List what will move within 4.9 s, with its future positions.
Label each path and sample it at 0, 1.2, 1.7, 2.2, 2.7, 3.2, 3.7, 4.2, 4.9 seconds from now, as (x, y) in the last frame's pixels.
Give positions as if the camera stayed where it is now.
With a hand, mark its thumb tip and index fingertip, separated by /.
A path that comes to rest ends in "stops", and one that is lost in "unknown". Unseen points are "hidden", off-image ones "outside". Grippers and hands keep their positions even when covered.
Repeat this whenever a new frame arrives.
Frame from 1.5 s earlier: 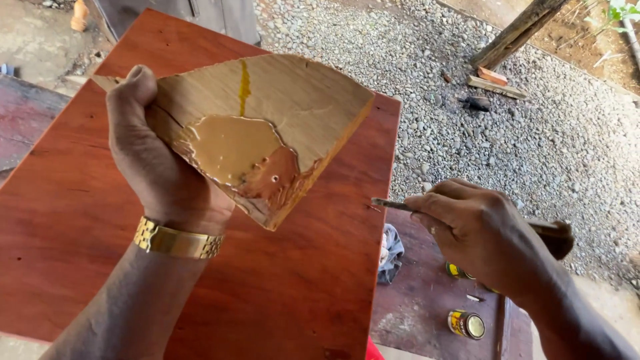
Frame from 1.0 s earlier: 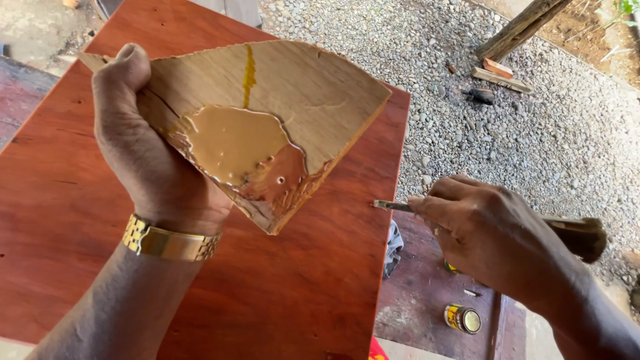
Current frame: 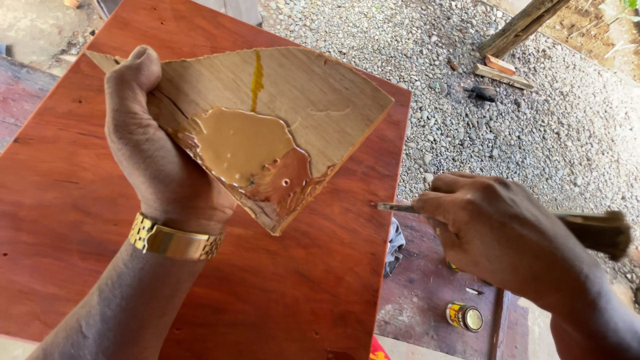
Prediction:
wooden scrap palette with filler: (260, 128) (294, 143) (297, 149) (295, 152) (296, 152) (296, 150) (228, 124) (225, 129) (229, 130)
wood-handled chisel: (405, 208) (340, 204) (380, 206) (375, 216) (372, 216) (365, 225) (398, 215) (383, 210) (382, 212)
left hand: (141, 57)/(146, 100) (199, 82)/(210, 95) (203, 79)/(218, 94) (209, 83)/(226, 90) (210, 83)/(226, 90) (211, 80)/(226, 92) (83, 61)/(99, 105) (87, 75)/(104, 107) (90, 72)/(112, 99)
right hand: (443, 222)/(431, 220) (358, 222)/(360, 212) (410, 224)/(396, 201) (400, 243)/(395, 219) (397, 242)/(390, 218) (396, 249)/(387, 224) (417, 223)/(404, 205) (414, 222)/(392, 207) (413, 229)/(389, 206)

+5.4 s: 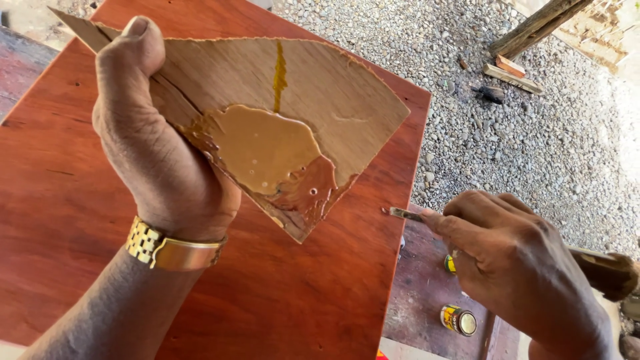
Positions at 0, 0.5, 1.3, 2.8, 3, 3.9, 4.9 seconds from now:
wooden scrap palette with filler: (272, 122) (274, 125) (294, 133) (301, 141) (304, 141) (305, 146) (233, 112)
wood-handled chisel: (412, 216) (408, 216) (413, 214) (372, 218) (370, 229) (356, 233) (399, 121)
left hand: (130, 38)/(158, 76) (136, 41)/(161, 78) (183, 47)/(201, 58) (208, 52)/(227, 67) (209, 51)/(227, 68) (216, 54)/(233, 71) (92, 32)/(115, 65)
right hand: (451, 244)/(426, 224) (451, 243)/(421, 219) (431, 237)/(424, 235) (405, 249)/(391, 218) (402, 254)/(387, 221) (392, 255)/(375, 228) (410, 133)/(403, 120)

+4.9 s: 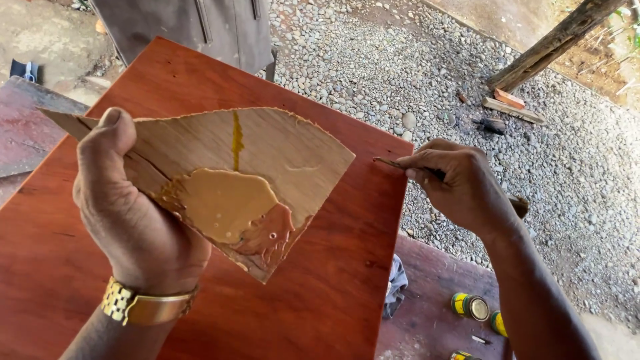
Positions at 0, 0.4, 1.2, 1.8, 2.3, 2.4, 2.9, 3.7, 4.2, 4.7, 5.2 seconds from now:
wooden scrap palette with filler: (235, 180) (237, 180) (240, 184) (245, 188) (274, 186) (274, 186) (277, 194) (280, 197) (280, 192) (242, 171) (242, 172)
wood-handled chisel: (395, 164) (393, 162) (399, 165) (396, 166) (348, 265) (327, 252) (368, 252) (358, 251) (356, 264) (397, 169) (390, 164)
left hand: (111, 129)/(130, 154) (112, 126)/(132, 153) (112, 125)/(132, 145) (119, 127)/(140, 159) (174, 135)/(193, 143) (176, 135)/(195, 146) (182, 134)/(202, 142) (191, 136)/(211, 143) (188, 134)/(205, 139) (117, 119)/(133, 131) (126, 122)/(142, 132)
right hand: (407, 174)/(399, 163) (406, 174)/(396, 163) (425, 178)/(403, 173) (423, 178)/(406, 175) (361, 271)/(357, 268) (355, 270)/(347, 262) (404, 278)/(383, 249) (390, 283)/(372, 248) (385, 276)/(369, 256) (408, 177)/(399, 167) (405, 174)/(389, 161)

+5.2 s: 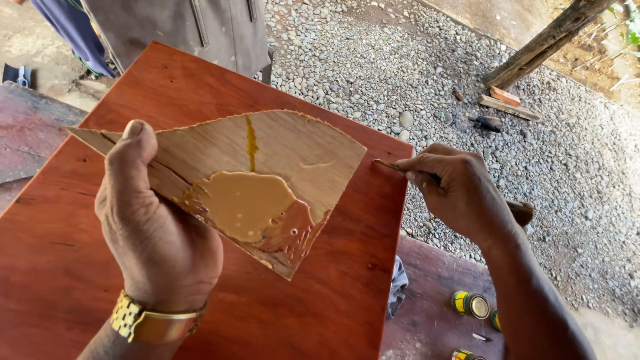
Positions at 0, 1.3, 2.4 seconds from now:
left hand: (132, 132)/(149, 141) (138, 132)/(155, 147) (142, 131)/(159, 150)
right hand: (410, 177)/(394, 164) (426, 166)/(396, 161) (431, 170)/(400, 166)

